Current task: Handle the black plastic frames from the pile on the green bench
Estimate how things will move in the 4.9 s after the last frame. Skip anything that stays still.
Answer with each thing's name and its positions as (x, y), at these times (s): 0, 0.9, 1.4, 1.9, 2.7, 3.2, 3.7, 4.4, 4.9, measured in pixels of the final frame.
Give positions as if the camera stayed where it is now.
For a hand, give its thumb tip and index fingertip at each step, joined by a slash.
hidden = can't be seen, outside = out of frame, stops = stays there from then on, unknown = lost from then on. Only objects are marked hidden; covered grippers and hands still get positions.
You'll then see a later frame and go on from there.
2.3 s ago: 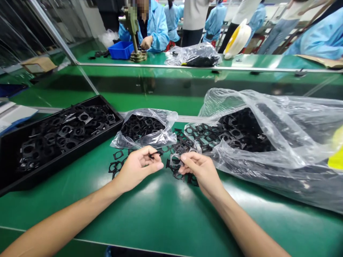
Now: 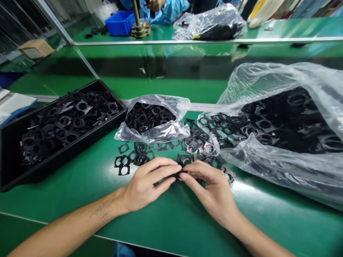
black plastic frame: (179, 173) (177, 181) (183, 184) (180, 170) (177, 170) stops
left hand: (172, 175)/(181, 166) (168, 180)/(172, 180) (165, 181)/(180, 184) (172, 172)/(177, 170) (172, 170)/(173, 171) (173, 170)/(173, 173) (176, 171)/(174, 178) (176, 172)/(170, 182) (175, 170)/(173, 178)
right hand: (179, 172)/(180, 173) (181, 184)/(180, 186) (189, 178)/(189, 187) (186, 174)/(178, 171) (185, 173)/(179, 174) (179, 172)/(180, 176) (177, 173)/(182, 186) (179, 171)/(179, 182) (179, 170)/(179, 185)

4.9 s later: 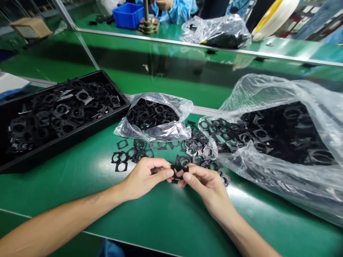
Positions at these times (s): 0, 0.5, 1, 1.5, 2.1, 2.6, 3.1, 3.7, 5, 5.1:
left hand: (176, 170)/(173, 178) (178, 173)/(173, 178) (177, 174)/(177, 177) (179, 175)/(178, 177) (178, 177)/(174, 178) (177, 177)/(171, 179) (175, 174)/(168, 177) (176, 174)/(177, 166) (180, 175)/(175, 182) (181, 176)/(173, 183)

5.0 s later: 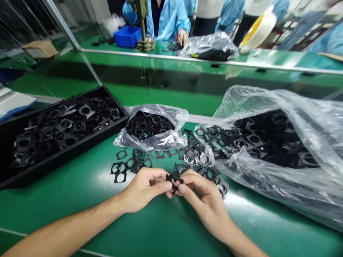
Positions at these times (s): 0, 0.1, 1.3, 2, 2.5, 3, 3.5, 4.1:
left hand: (175, 183)/(171, 190) (176, 183)/(170, 191) (174, 180)/(168, 189) (174, 180)/(169, 181) (174, 185)/(171, 183) (173, 189)/(169, 187) stops
right hand: (177, 180)/(178, 194) (177, 181)/(178, 195) (178, 177)/(176, 188) (178, 177)/(171, 185) (178, 177)/(174, 188) (175, 179)/(173, 196) (173, 184)/(173, 190) (174, 188)/(176, 191)

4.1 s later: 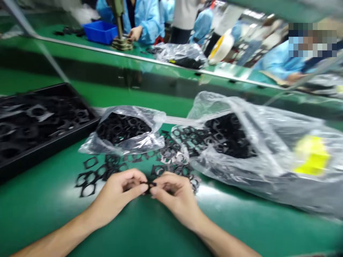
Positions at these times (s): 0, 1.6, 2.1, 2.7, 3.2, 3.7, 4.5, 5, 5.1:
right hand: (149, 187)/(152, 189) (152, 189)/(148, 185) (152, 190)/(150, 187) (149, 186)/(149, 192) (148, 183)/(148, 183) stops

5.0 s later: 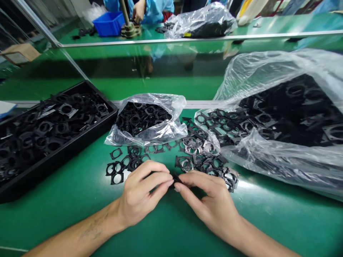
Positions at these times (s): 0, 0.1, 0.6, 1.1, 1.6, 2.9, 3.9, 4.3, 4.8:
black plastic frame: hidden hidden hidden hidden hidden hidden (207, 172) (191, 181) (183, 179)
thin black plastic frame: hidden hidden hidden hidden hidden hidden (140, 159) (153, 164) (172, 177)
left hand: (169, 177)/(173, 180) (169, 178)/(174, 182) (171, 175)/(171, 174) (166, 175)/(180, 174) (173, 179)/(180, 175) unknown
right hand: (178, 181)/(175, 185) (178, 181)/(174, 184) (177, 184)/(171, 180) (184, 181)/(183, 183) (184, 187)/(174, 181) (204, 159)/(196, 160) (206, 167)/(201, 170) (197, 177)/(197, 178) (186, 187)/(193, 187)

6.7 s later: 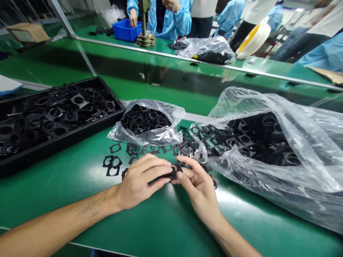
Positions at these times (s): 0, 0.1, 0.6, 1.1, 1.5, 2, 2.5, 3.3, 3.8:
black plastic frame: (175, 171) (175, 169) (174, 171) (174, 172) (175, 176) (173, 177) (173, 178) stops
left hand: (168, 175)/(172, 171) (168, 174)/(172, 170) (166, 173)/(172, 169) (165, 172)/(173, 170) (165, 176)/(175, 173) (167, 178)/(168, 174) (167, 177)/(170, 175) (169, 175)/(166, 175) (168, 175)/(165, 175)
right hand: (177, 169)/(176, 157) (179, 169)/(176, 158) (175, 172)/(172, 163) (177, 171)/(170, 163) (175, 178)/(173, 172) (179, 179)/(176, 177) (176, 179)/(170, 177) (176, 176)/(172, 174) (176, 179)/(173, 175)

